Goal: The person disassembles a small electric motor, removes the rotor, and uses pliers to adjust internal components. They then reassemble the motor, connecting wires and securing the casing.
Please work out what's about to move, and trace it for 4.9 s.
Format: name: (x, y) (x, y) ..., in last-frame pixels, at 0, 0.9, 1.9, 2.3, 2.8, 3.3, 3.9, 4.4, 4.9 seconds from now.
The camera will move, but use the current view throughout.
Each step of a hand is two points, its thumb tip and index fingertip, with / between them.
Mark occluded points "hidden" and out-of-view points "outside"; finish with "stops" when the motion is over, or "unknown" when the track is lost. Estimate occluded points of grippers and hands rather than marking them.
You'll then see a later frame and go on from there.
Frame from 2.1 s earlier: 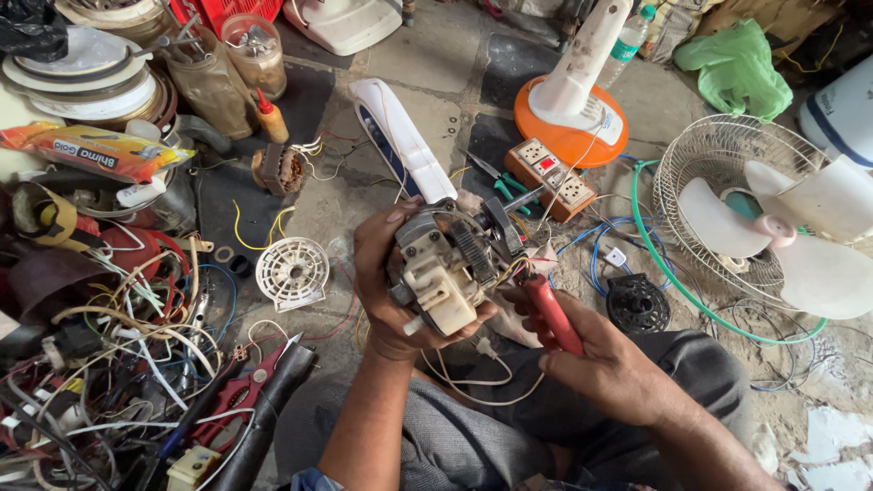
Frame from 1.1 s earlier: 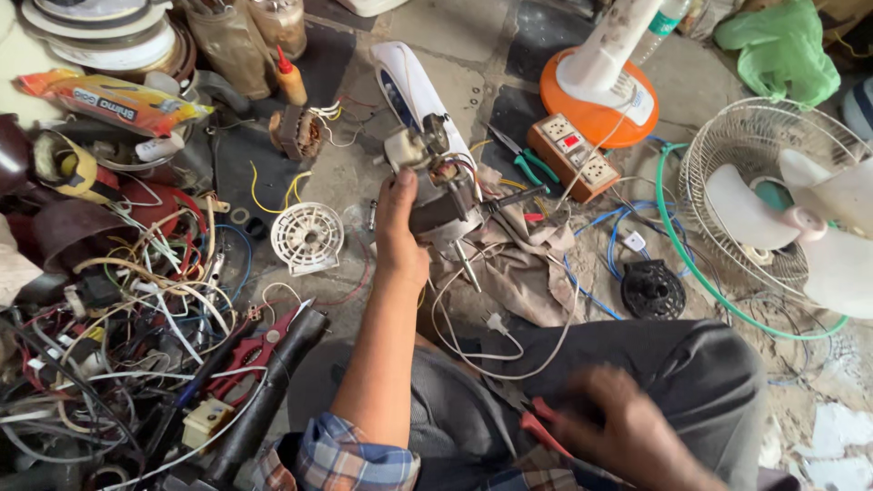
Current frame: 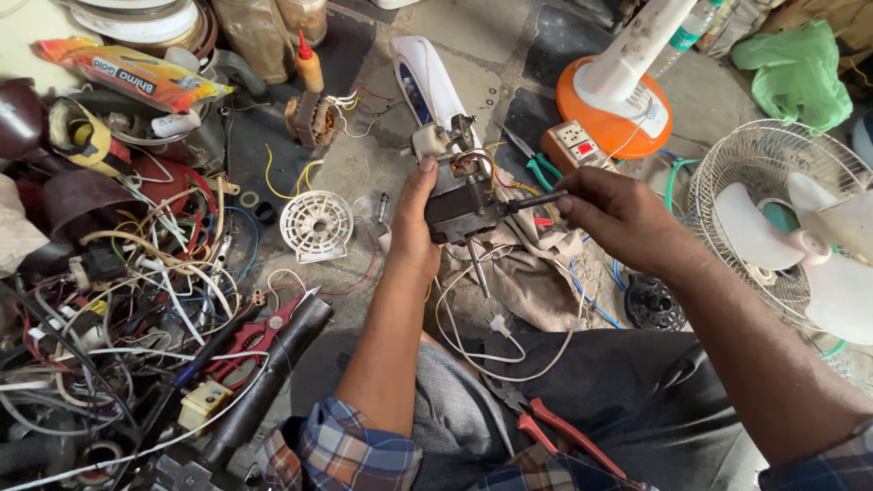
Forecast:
electric fan motor: (457, 195) (459, 194) (202, 191) (219, 177) (247, 177) (355, 168) (363, 167) stops
short metal pivot pin: (536, 200) (529, 206) (340, 164) (342, 155) stops
metal pivot pin with threaded end: (383, 206) (383, 206) (370, 186) (366, 180) (383, 156) (393, 141) (378, 151) (393, 159) (381, 159)
left hand: (426, 163)/(447, 159) (426, 161)/(442, 163) (121, 209)/(143, 173) (161, 193)/(165, 167) (156, 198)/(181, 155) (282, 160)/(322, 132) (290, 157)/(327, 133) (302, 155)/(343, 135) (301, 153)/(345, 132)
right hand: (560, 205)/(557, 201) (557, 194)/(557, 221) (349, 170)/(353, 165) (368, 196)/(398, 200) (395, 180)/(404, 175) (466, 153)/(462, 139) (450, 161)/(449, 146) (457, 150)/(452, 143) (455, 155)/(446, 138)

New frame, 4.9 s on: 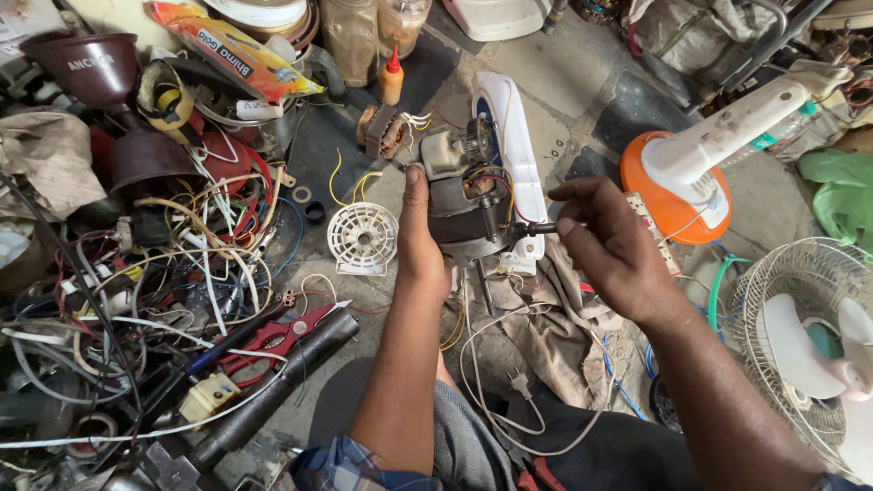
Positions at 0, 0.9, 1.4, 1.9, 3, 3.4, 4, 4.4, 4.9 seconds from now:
electric fan motor: (464, 202) (456, 198) (491, 223) (524, 230) (535, 220) (537, 244) (549, 268) (536, 235) (534, 245)
red-handled pliers: (535, 475) (535, 475) (552, 465) (610, 313) (612, 339) (649, 293) (639, 285) (599, 341) (661, 294)
metal pivot pin with threaded end: (537, 228) (533, 184) (555, 197) (623, 241) (631, 266) (631, 269) (620, 293) (619, 289) (618, 284)
left hand: (409, 176)/(447, 162) (408, 175)/(450, 170) (438, 192)/(497, 192) (496, 209)/(516, 200) (559, 246)/(525, 199) (508, 206)/(552, 223) (529, 219)/(564, 233) (545, 248)/(528, 211) (507, 206)/(546, 222)
right hand: (566, 220)/(556, 199) (546, 383)/(552, 375) outside/(564, 451) (603, 373)/(611, 314) (598, 396)/(604, 332) (671, 324)/(663, 293) (672, 305)/(653, 273) (597, 385)/(598, 335) (687, 336)/(682, 296)

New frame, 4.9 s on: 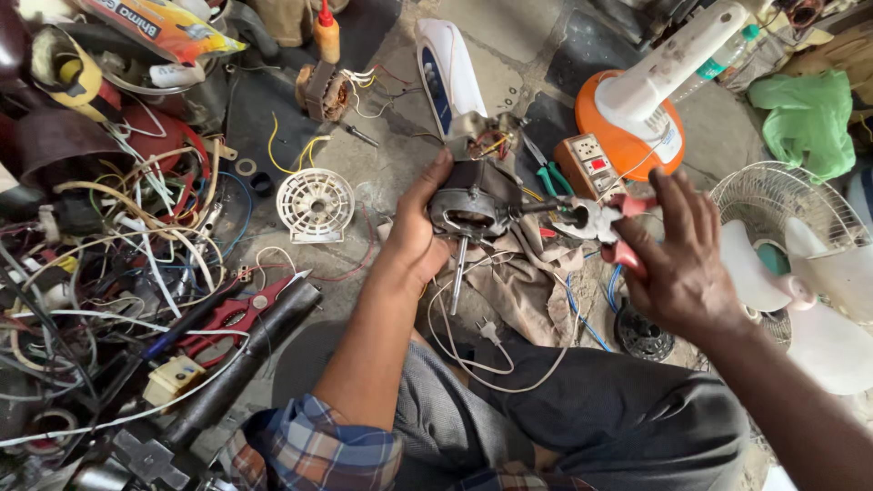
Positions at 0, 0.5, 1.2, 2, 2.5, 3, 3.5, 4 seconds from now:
electric fan motor: (475, 188) (507, 215) (508, 214) (496, 213) (501, 220) (504, 223) (376, 138) (425, 142)
red-handled pliers: (607, 225) (590, 223) (597, 224) (578, 240) (573, 253) (567, 267) (510, 308) (494, 319)
metal pivot pin with threaded end: (540, 207) (565, 248) (561, 248) hidden hidden hidden (403, 81) (482, 113)
left hand: (440, 149)/(485, 163) (481, 168)/(518, 176) (481, 170)/(518, 170) (470, 173)/(493, 176) (466, 183)/(482, 181) (477, 184)/(501, 192) (322, 137)/(384, 124) (380, 128)/(405, 120)
right hand: (631, 261)/(622, 222) (599, 242)/(604, 204) (602, 244)/(604, 200) (610, 251)/(611, 192) (594, 285)/(599, 223) (577, 299)/(596, 242) (521, 333)/(528, 305) (504, 343)/(509, 311)

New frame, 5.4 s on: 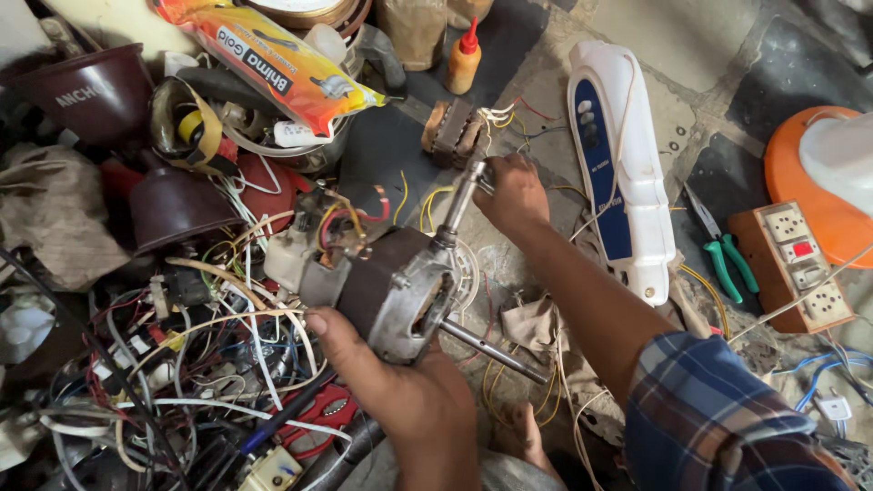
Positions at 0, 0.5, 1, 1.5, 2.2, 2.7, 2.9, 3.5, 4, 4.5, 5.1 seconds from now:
electric fan motor: (379, 284) (424, 282) (477, 299) (486, 244) (595, 286) (556, 288) (548, 290) (523, 296) (484, 266) (628, 250) (789, 428)
metal pivot pin with threaded end: (462, 199) (550, 228) (626, 276) (607, 234) (679, 233) (629, 232) (606, 231) (550, 230) (645, 250) (724, 267) (846, 471)
left hand: (311, 329)/(335, 268) (368, 318)/(368, 276) (430, 328)/(414, 259) (453, 271)/(417, 233) (581, 288)/(546, 247) (529, 272)/(576, 259) (511, 288)/(553, 279) (459, 300)/(526, 277) (486, 235)/(506, 226) (616, 240)/(618, 215) (795, 447)/(758, 359)
right hand: (478, 194)/(491, 168) (553, 227)/(539, 195) (639, 293)/(614, 260) (871, 424)/(863, 393) outside outside outside (854, 272)/(861, 257) (645, 142)/(649, 131) (789, 210)/(790, 202) outside/(854, 449)

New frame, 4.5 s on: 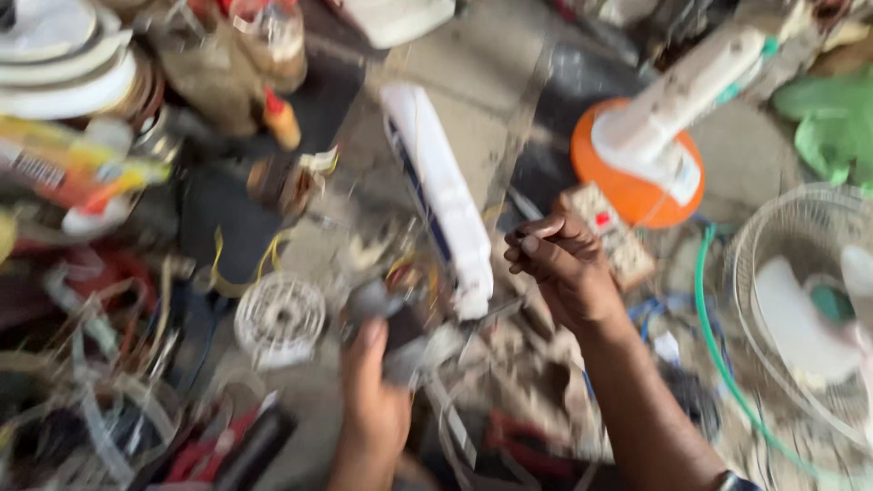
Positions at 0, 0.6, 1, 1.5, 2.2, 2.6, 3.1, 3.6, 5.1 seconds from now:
electric fan motor: (398, 327) outside outside (261, 430) (438, 442) (475, 471) outside (448, 472) (444, 457)
metal pivot pin with threaded end: (491, 318) outside hidden hidden hidden hidden outside outside (501, 382)
left hand: (372, 327)/(388, 289) outside/(440, 473) outside/(412, 444) (249, 401)/(288, 384) (386, 444)/(442, 388) (441, 460)/(458, 437) outside/(467, 487) outside/(393, 414) outside/(428, 447)
right hand: (534, 244)/(535, 235) outside outside outside outside outside outside outside outside/(451, 463)

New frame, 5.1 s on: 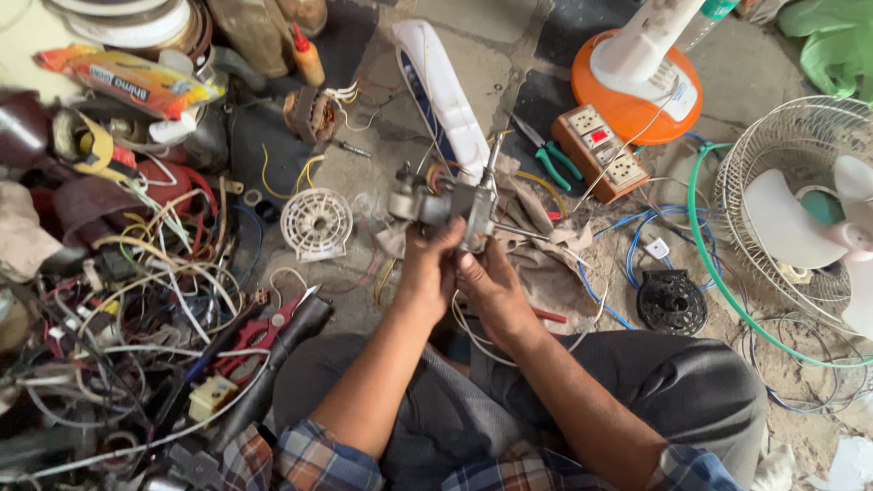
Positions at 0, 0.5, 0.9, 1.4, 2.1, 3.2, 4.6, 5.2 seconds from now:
electric fan motor: (457, 211) (477, 214) (608, 260) (537, 281) (530, 322) (745, 322) (674, 317) (676, 321)
white fan stand with blue panel and cord: (441, 98) (441, 98) (441, 98) (441, 98) (469, 110) (556, 247) (565, 247) (551, 269)
metal pivot pin with threaded end: (492, 157) (527, 171) (663, 210) (560, 231) (552, 248) (862, 211) (722, 215) (713, 210)
left hand: (454, 225)/(447, 211) (491, 238)/(475, 211) (433, 219)/(417, 196) (432, 196)/(426, 225) (475, 152)/(471, 200) (623, 270)/(658, 216) (691, 310)/(684, 265) (677, 266)/(677, 246)
right hand: (467, 259)/(463, 232) (512, 244)/(484, 233) (661, 272)/(615, 240) (564, 271)/(546, 264) (577, 307)/(563, 276) outside/(793, 259) (779, 327)/(716, 279) (787, 323)/(718, 254)

